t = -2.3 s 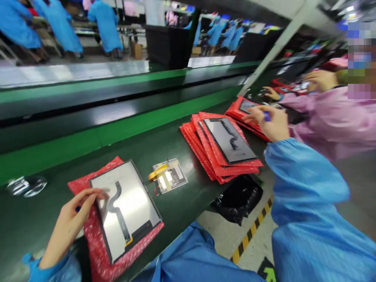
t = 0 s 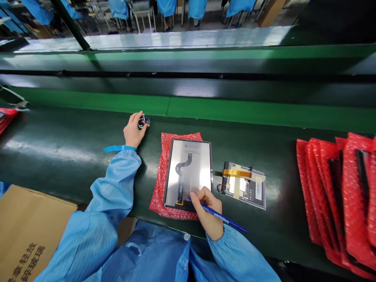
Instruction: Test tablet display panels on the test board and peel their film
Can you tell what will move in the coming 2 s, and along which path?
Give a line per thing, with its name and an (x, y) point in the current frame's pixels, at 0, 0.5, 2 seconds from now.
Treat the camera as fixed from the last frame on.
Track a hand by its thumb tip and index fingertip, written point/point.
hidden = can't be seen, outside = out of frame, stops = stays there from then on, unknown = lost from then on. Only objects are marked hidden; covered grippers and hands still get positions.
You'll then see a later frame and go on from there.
blue pen: (220, 216) (266, 219) (236, 187)
test board with orange flex cable: (244, 185) (244, 185) (247, 178)
left hand: (146, 124)/(142, 111) (150, 122)/(139, 106) (203, 168)/(202, 175)
right hand: (191, 192)/(200, 205) (250, 184)/(247, 179) (204, 170)/(207, 174)

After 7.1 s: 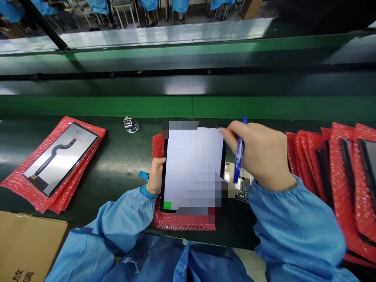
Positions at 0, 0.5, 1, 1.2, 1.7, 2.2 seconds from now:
blue pen: (240, 151) (288, 230) (317, 213) (270, 159) (237, 132) (228, 133)
tablet display panel: (193, 170) (195, 176) (197, 183) (200, 188) (198, 183) (201, 180)
clear protective film: (203, 161) (207, 197) (220, 199) (198, 183) (158, 135) (162, 126)
right hand: (220, 134)/(231, 145) (229, 218)/(272, 246) (232, 181)/(251, 188) (218, 140)/(228, 137) (218, 124)/(216, 106) (210, 126)/(207, 117)

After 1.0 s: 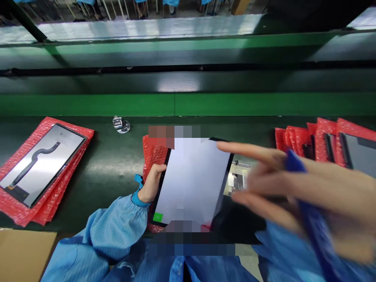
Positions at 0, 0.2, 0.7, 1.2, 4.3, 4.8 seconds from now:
blue pen: (314, 219) (264, 160) (229, 130) (220, 131) (236, 209) (254, 180)
tablet display panel: (192, 183) (194, 188) (192, 184) (195, 180) (185, 175) (182, 174)
clear protective film: (214, 205) (191, 187) (149, 136) (154, 126) hidden hidden
left hand: (165, 166)/(166, 168) (167, 168)/(168, 168) (160, 156)/(164, 151) (161, 154)/(171, 146) (158, 158)/(160, 160) (156, 159)/(152, 161)
right hand: (226, 186)/(245, 191) (211, 141)/(221, 137) (211, 123)/(208, 104) (202, 124)/(199, 115) (217, 185)/(208, 180) (244, 168)/(239, 167)

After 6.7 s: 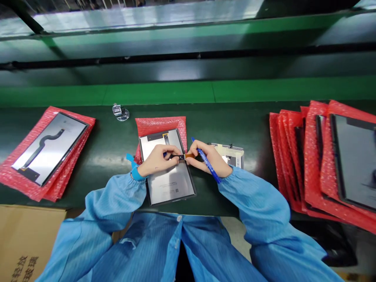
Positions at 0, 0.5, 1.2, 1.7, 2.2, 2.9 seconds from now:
blue pen: (206, 161) (202, 166) (207, 207) (182, 203) (167, 201) (230, 182)
tablet display panel: (167, 167) (167, 167) (167, 166) (169, 171) (167, 164) (179, 180)
red bubble-wrap sleeve: (160, 153) (160, 153) (160, 153) (157, 156) (165, 168) (175, 189)
left hand: (177, 159)/(182, 159) (180, 164)/(174, 164) (135, 168)/(131, 169) (142, 176)/(143, 166) (146, 189)/(146, 187) (149, 196)/(151, 171)
right hand: (187, 160)/(197, 156) (183, 164)/(192, 161) (191, 196)/(190, 194) (172, 198)/(160, 194) (156, 191)/(146, 182) (200, 160)/(199, 148)

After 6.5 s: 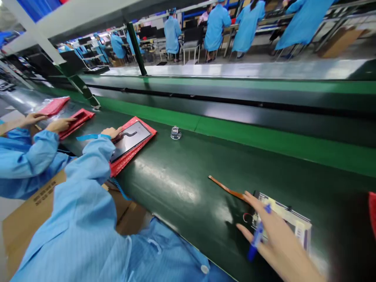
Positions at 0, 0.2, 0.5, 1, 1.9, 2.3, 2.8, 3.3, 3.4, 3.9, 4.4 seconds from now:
blue pen: (259, 233) (234, 212) (258, 209) (228, 225) (254, 216) (243, 202) (219, 153) (271, 241) (238, 242) (227, 235) (291, 214)
test board with orange flex cable: (282, 226) (279, 224) (305, 223) (300, 216) stops
tablet display panel: (129, 139) (132, 144) (136, 150) (183, 183) (215, 193) (212, 181) (210, 181) (211, 182) (212, 184) (214, 183) (210, 184)
stack of red bubble-wrap sleeves: (130, 146) (132, 151) (134, 157) (181, 191) (212, 198) (209, 187) stops
right hand: (241, 222)/(246, 192) (228, 202)/(226, 182) (256, 199)/(248, 178) (213, 208)/(230, 189) (236, 202)/(263, 188) (233, 188)/(258, 174) (211, 149)/(211, 145) (242, 192)/(238, 190) (217, 197)/(221, 205) (201, 200)/(206, 215) (272, 183)/(268, 182)

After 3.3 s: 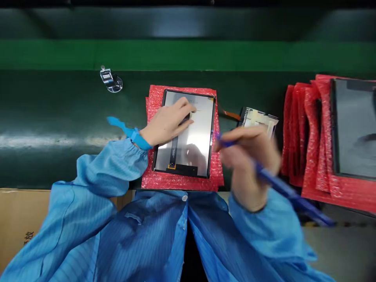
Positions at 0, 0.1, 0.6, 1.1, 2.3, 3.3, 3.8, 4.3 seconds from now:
blue pen: (276, 183) (233, 191) (214, 179) (261, 132) (252, 130) (234, 140) (229, 140) (232, 142)
test board with orange flex cable: (258, 125) (258, 125) (258, 125) (258, 125) (251, 132) (249, 130) stops
left hand: (191, 132)/(193, 127) (189, 120)/(191, 115) (189, 121)/(189, 122) (189, 119)/(185, 122) (195, 104)/(189, 131) (198, 128)/(198, 131) (199, 130)/(197, 134) (202, 135)/(201, 141)
right hand: (231, 137)/(223, 135) (200, 153)/(205, 158) (180, 157)/(190, 170) (244, 108)/(239, 109) (227, 119)/(223, 125) (208, 126)/(221, 127) (205, 127)/(217, 128) (205, 135)/(220, 136)

